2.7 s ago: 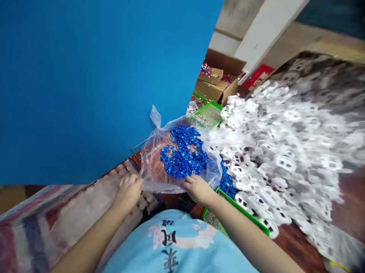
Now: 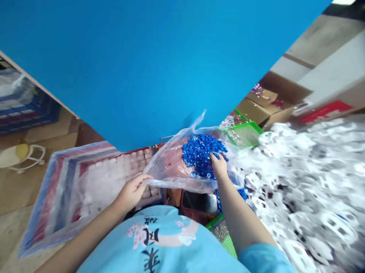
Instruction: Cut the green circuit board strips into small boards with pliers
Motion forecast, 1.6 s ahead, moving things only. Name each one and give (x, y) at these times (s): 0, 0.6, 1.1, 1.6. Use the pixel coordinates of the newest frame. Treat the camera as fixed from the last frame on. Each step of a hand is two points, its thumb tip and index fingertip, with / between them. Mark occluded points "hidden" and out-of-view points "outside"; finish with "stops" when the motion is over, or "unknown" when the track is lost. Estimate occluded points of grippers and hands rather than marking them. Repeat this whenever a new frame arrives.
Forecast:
left hand: (144, 183)/(152, 179) (149, 158)/(147, 156) (146, 156)/(145, 154) (146, 158)/(149, 158)
right hand: (211, 154)/(211, 153) (249, 190)/(248, 190) (238, 196)/(238, 192) (248, 196)/(246, 186)

